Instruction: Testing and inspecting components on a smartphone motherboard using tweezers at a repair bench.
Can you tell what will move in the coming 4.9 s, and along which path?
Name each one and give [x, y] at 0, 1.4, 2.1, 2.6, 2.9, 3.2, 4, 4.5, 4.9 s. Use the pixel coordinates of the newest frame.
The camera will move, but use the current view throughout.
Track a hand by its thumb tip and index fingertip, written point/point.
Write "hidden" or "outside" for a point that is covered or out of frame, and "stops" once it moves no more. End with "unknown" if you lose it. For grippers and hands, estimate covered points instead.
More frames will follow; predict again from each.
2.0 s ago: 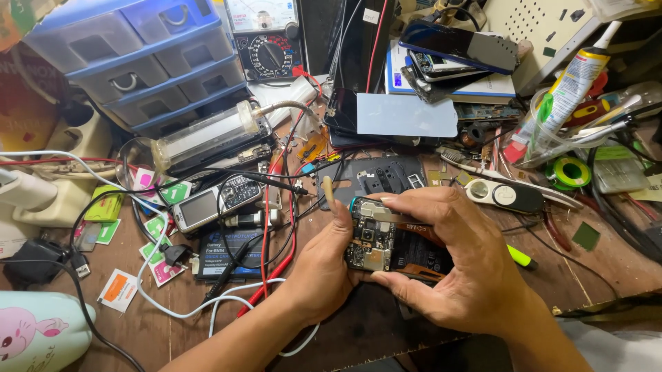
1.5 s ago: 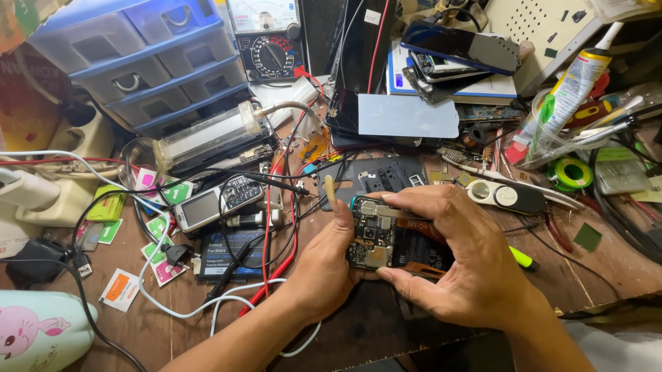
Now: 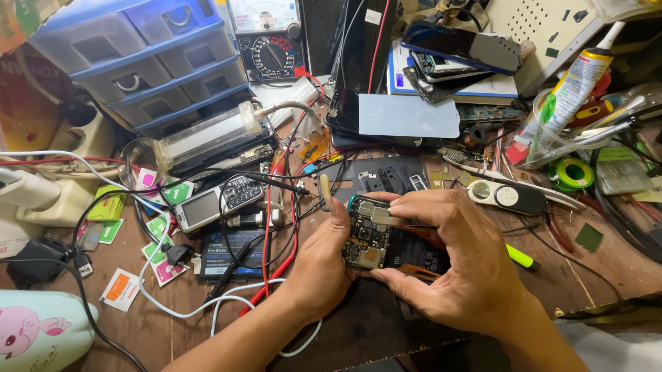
opened teal smartphone: [397, 243] [397, 241] [379, 228] [358, 236] [369, 254] [362, 280] [358, 284] [365, 280] [361, 286]
metal tweezers: hidden hidden [450, 219] [416, 250] [474, 204] [458, 197] [430, 234] [448, 224] [434, 231]
smartphone motherboard: [368, 234] [363, 232] [340, 201] [350, 191] [360, 198] [389, 233] [384, 239] [388, 233] [390, 241]
small camera module: [365, 232] [360, 231] [339, 197] [351, 188] [362, 192] [394, 229] [393, 240] [394, 230] [397, 240]
left hand: [336, 196]/[390, 196] [327, 193]/[391, 195] [282, 171]/[364, 163] [363, 218]/[366, 176] [376, 239]/[360, 168] [380, 271]/[409, 205] [392, 273]/[409, 223] [392, 283]/[408, 217] [390, 266]/[409, 223]
right hand: [377, 272]/[400, 209] [375, 290]/[406, 207] [421, 226]/[409, 224] [395, 260]/[402, 265] [441, 213]/[442, 203] [430, 207]/[430, 200] [404, 241]/[406, 233] [423, 227]/[422, 220] [411, 235]/[409, 229]

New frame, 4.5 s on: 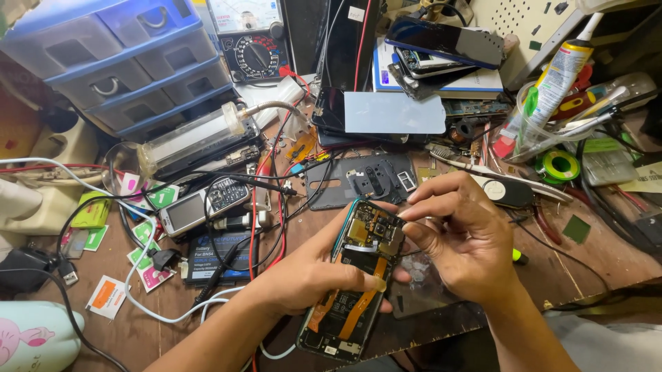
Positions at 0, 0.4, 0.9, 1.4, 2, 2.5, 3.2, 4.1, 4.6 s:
opened teal smartphone: [352, 280] [349, 286] [350, 286] [350, 287] [349, 290] [350, 288] [346, 293] [343, 303] [346, 290]
metal tweezers: [432, 221] [419, 229] [417, 231] [414, 226] [401, 236] [406, 228] [417, 224] [429, 224] [406, 176]
smartphone motherboard: [374, 231] [377, 240] [378, 241] [380, 241] [381, 246] [380, 245] [384, 253] [385, 270] [379, 244]
small camera module: [380, 228] [385, 239] [385, 241] [386, 242] [387, 246] [387, 246] [390, 255] [390, 274] [384, 245]
left hand: [377, 282]/[394, 215] [377, 265]/[397, 220] [375, 265]/[393, 223] [372, 264]/[392, 220] [377, 269]/[396, 241] [373, 268]/[394, 242] [375, 276]/[402, 238] [371, 291]/[412, 259] [369, 267]/[399, 234]
right hand: [408, 224]/[407, 218] [398, 233]/[395, 227] [397, 233]/[395, 232] [406, 221]/[397, 226] [406, 227]/[393, 228] [405, 222]/[396, 224] [404, 229]/[404, 233] [417, 234]/[419, 242] [414, 186]/[413, 181]

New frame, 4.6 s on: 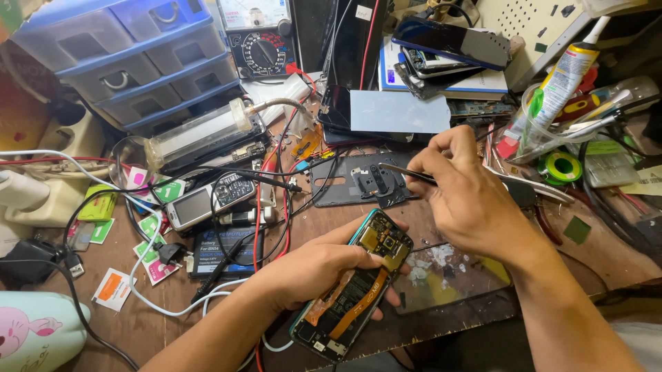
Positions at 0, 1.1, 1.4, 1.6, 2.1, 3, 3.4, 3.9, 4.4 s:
metal tweezers: [411, 174] [418, 216] [425, 211] [424, 216] [412, 220] [405, 221] [407, 218] [413, 210] [413, 220]
right hand: [418, 184]/[418, 180] [411, 217]/[394, 217] [423, 212]/[398, 210] [406, 214]/[396, 212] [405, 216]/[389, 220] [394, 224]/[397, 223] [394, 221]/[399, 224] [400, 215]/[399, 213] [392, 231]/[391, 222]

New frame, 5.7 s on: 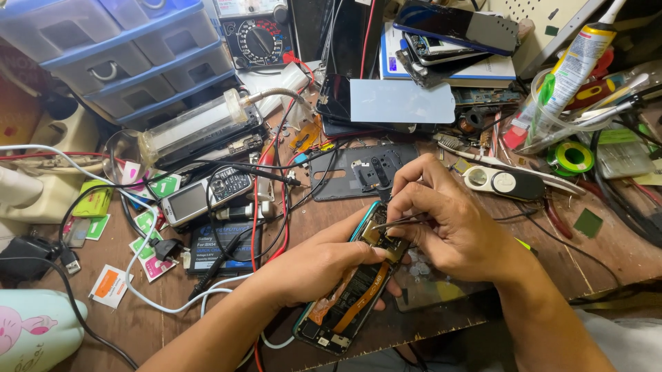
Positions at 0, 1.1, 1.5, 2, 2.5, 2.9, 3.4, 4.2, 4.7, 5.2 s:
opened teal smartphone: [351, 278] [344, 241] [353, 253] [350, 248] [356, 260] [355, 263] stops
metal tweezers: [405, 221] [434, 162] [414, 161] [427, 192] [425, 231] [411, 238] [404, 241] [402, 241] [406, 228] [408, 229]
smartphone motherboard: [382, 234] [343, 185] [359, 196] [353, 193] [370, 211] [370, 214] [371, 216] [374, 219] [368, 212] [370, 214]
small camera module: hidden [350, 181] [366, 192] [360, 189] [379, 207] hidden hidden hidden [378, 211] [381, 215]
left hand: [382, 253]/[402, 230] [342, 202]/[360, 188] [356, 221]/[378, 185] [342, 214]/[381, 188] [324, 191]/[392, 188] [326, 193]/[400, 193] [334, 194]/[410, 195] [340, 202]/[406, 209] [321, 188]/[395, 196] [336, 195]/[395, 194]
right hand: [390, 225]/[395, 221] [425, 164]/[436, 162] [412, 167]/[415, 157] [404, 195]/[407, 173] [397, 215]/[398, 204] [382, 230]/[382, 217] [385, 226]/[377, 225] [385, 229]/[387, 230] [385, 223]/[385, 211] [380, 224]/[381, 218]

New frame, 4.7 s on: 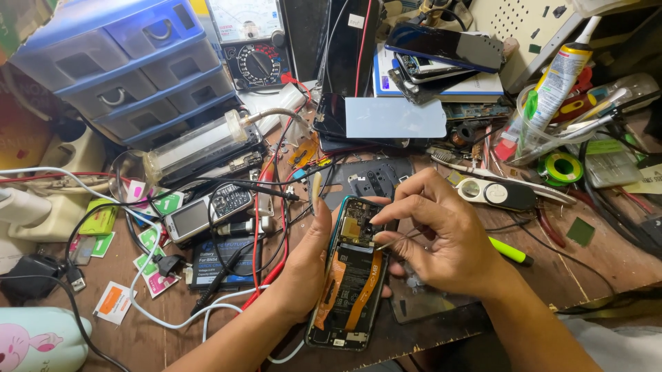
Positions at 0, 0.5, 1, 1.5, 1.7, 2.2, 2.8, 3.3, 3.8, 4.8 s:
opened teal smartphone: [350, 274] [350, 276] [350, 275] [343, 262] [345, 263] [347, 266] stops
metal tweezers: [399, 239] [401, 239] [401, 239] [425, 186] [417, 183] [432, 187] [393, 256] [380, 263] [383, 284] [415, 271]
smartphone motherboard: [363, 224] [365, 226] [363, 225] [346, 209] [350, 211] [354, 213] [360, 219] [358, 218] [362, 217] [369, 212]
small camera module: [371, 223] [373, 227] [374, 222] [405, 191] stops
left hand: [317, 202]/[389, 208] [331, 209]/[389, 206] [324, 206]/[396, 223] [299, 189]/[369, 189] [302, 192]/[369, 189] [304, 193]/[376, 193] [311, 202]/[379, 197] [315, 205]/[376, 195] [329, 199]/[382, 194] [340, 200]/[386, 198]
right hand: [379, 235]/[379, 223] [374, 235]/[375, 230] [385, 227]/[385, 221] [421, 191]/[422, 180] [418, 188]/[419, 177] [427, 187]/[422, 173] [371, 251]/[373, 221] [373, 241]/[366, 222] [376, 247]/[370, 228] [402, 227]/[395, 205]

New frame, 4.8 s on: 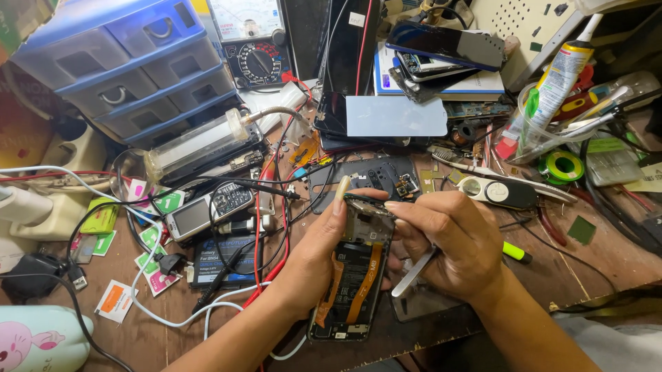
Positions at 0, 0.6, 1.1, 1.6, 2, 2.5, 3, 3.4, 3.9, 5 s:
opened teal smartphone: [351, 269] [351, 270] [350, 269] [355, 278] [359, 290] [356, 292] [357, 293] [352, 278] [351, 272] [344, 273]
metal tweezers: [416, 271] [418, 274] [397, 294] [401, 271] [401, 277] [392, 280] [391, 280] [424, 271] [398, 277] [392, 290]
smartphone motherboard: [370, 211] [370, 209] [366, 218] [372, 232] [374, 239] [372, 240] [373, 241] [364, 223] [356, 218] [370, 216]
left hand: [341, 199]/[387, 197] [341, 200]/[389, 199] [334, 199]/[382, 195] [349, 210]/[407, 251] [345, 227]/[398, 211] [354, 240]/[399, 213] [385, 268]/[396, 215] [318, 203]/[387, 203] [324, 204]/[375, 197] [315, 192]/[374, 194]
right hand: [403, 226]/[396, 204] [403, 228]/[397, 207] [378, 252]/[376, 231] [387, 219]/[378, 205] [387, 227]/[380, 211] [386, 236]/[380, 213] [391, 240]/[381, 211] [402, 217]/[393, 202] [370, 245]/[367, 225] [393, 243]/[379, 218]

